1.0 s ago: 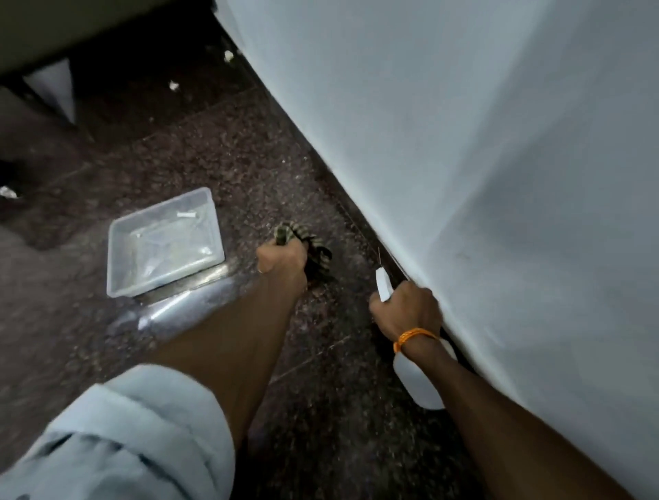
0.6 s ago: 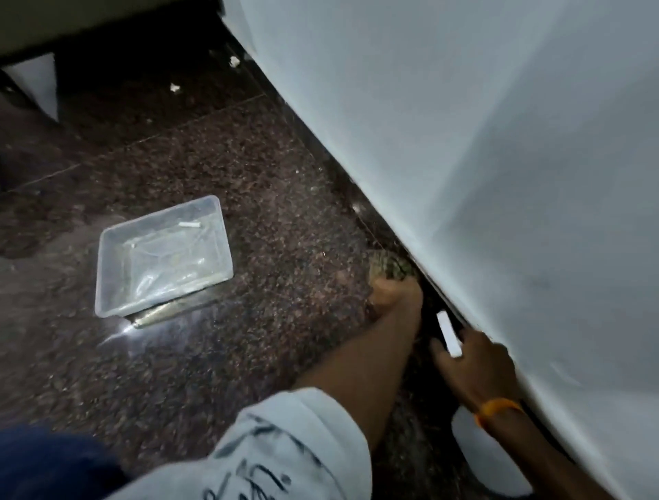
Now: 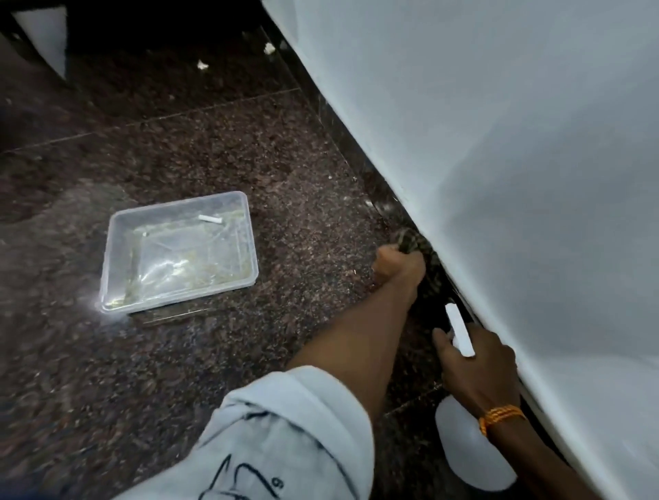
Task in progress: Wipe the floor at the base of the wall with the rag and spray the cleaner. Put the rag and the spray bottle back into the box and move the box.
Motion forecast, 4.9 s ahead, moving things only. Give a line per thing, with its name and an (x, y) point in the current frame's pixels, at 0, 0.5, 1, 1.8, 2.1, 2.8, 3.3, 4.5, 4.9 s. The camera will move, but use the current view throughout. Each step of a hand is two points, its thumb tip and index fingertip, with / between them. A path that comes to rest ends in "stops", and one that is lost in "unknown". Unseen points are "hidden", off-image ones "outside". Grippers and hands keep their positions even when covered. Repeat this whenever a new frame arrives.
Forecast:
dark green striped rag: (419, 253) (364, 259) (396, 234) (359, 203) (355, 163) (382, 206) (209, 125) (153, 250) (157, 246)
white spray bottle: (472, 428) (442, 395) (442, 388) (409, 314) (426, 334) (418, 293) (302, 203) (201, 244) (212, 244)
left hand: (414, 245)/(413, 254) (358, 255)/(354, 252) (392, 234)/(386, 238) (361, 201)/(352, 201) (362, 175)/(357, 172) (371, 220)/(373, 218) (179, 129)/(182, 114) (196, 274)/(175, 250) (179, 259)/(166, 239)
right hand: (436, 329)/(453, 360) (400, 301)/(425, 326) (413, 310)/(429, 332) (378, 242)/(390, 268) (399, 262)/(412, 284) (410, 245)/(421, 238) (248, 141)/(288, 124) (163, 221)/(194, 191) (220, 263)/(215, 234)

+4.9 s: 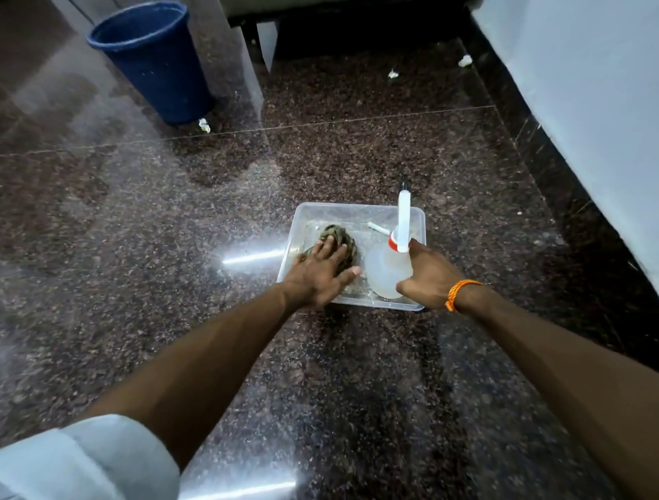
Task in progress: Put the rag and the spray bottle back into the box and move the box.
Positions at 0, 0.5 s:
left hand: (358, 267)/(345, 241) (290, 256)/(284, 244)
right hand: (399, 284)/(396, 250) (422, 254)/(426, 254)

